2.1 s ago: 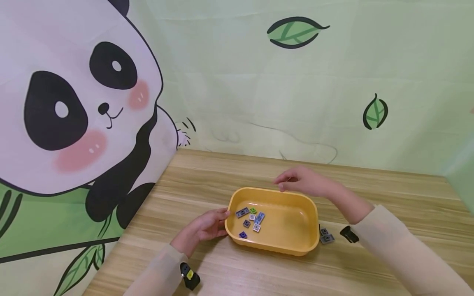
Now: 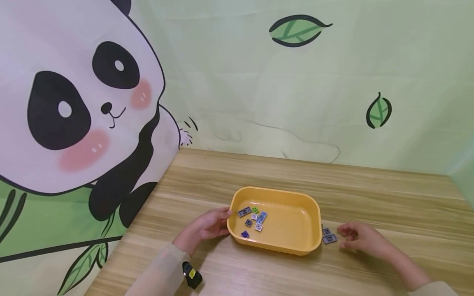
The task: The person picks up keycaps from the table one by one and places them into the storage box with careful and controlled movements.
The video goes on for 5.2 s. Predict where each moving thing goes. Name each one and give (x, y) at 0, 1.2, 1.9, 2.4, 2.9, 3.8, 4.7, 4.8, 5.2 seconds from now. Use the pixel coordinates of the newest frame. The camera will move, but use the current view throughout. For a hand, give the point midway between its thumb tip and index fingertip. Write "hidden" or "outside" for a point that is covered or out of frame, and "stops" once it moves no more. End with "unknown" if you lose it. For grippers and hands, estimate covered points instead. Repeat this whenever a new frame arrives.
long gray-blue keycap: (330, 238) (329, 239) (332, 237) (339, 225) (338, 208) (302, 196) (268, 205) (266, 208) (263, 212)
right hand: (328, 230) (321, 232) (324, 230) (332, 220) (330, 204) (296, 194) (266, 201) (266, 202) (262, 205)

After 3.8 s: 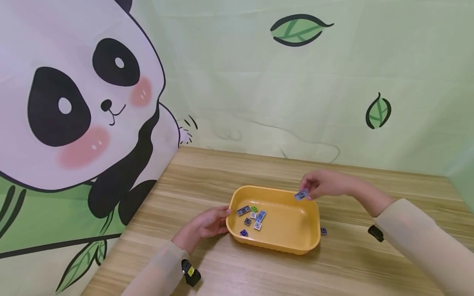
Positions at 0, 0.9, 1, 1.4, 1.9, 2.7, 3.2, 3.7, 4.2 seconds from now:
long gray-blue keycap: (301, 195) (267, 204) (266, 207) (262, 211) (267, 218) (267, 219) stops
right hand: (296, 193) (266, 200) (265, 201) (261, 204) (267, 209) stops

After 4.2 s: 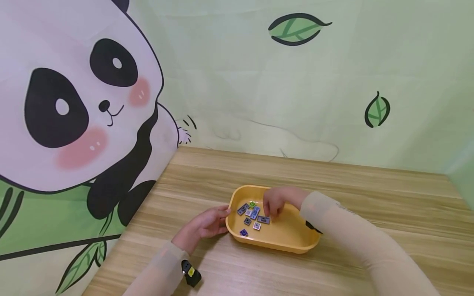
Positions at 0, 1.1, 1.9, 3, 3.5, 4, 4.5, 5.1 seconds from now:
small square gray-blue keycap: (323, 230) (323, 230) (323, 230) (323, 230) (324, 229) (324, 231) (329, 227) (336, 211)
right hand: (267, 211) (271, 196) (309, 189) (317, 222) (314, 225) (315, 225) (320, 221) (326, 207)

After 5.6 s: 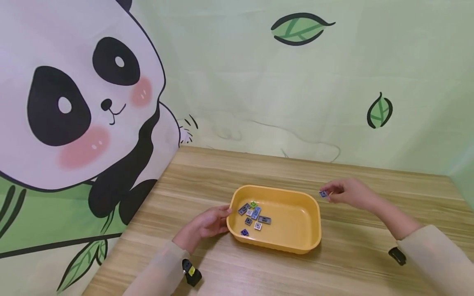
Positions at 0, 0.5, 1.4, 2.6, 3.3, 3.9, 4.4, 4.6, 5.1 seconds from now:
small square gray-blue keycap: (324, 193) (301, 185) (270, 196) (265, 210) stops
right hand: (314, 192) (293, 184) (267, 194) (264, 205) (264, 206) (263, 206) (268, 204) (268, 200) (279, 193)

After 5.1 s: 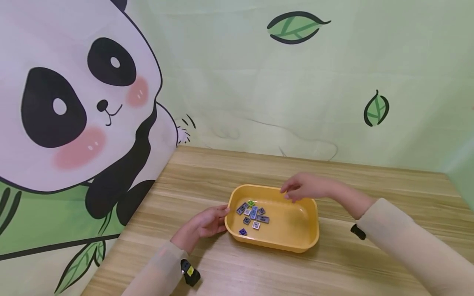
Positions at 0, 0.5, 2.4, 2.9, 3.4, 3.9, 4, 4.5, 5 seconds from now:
black keycap: hidden hidden hidden hidden hidden (321, 220) (322, 219) (331, 209) (329, 193)
right hand: (277, 192) (295, 179) (305, 217) unknown

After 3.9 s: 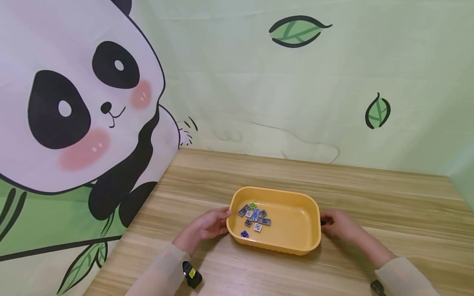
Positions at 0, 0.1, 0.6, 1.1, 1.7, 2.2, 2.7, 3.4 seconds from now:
black keycap: (323, 223) (324, 221) (333, 211) (331, 195) (315, 190) (293, 192) (276, 201) (271, 207)
right hand: (310, 219) (311, 217) (321, 207) (318, 193) (305, 189) (285, 191) (270, 199) (266, 204)

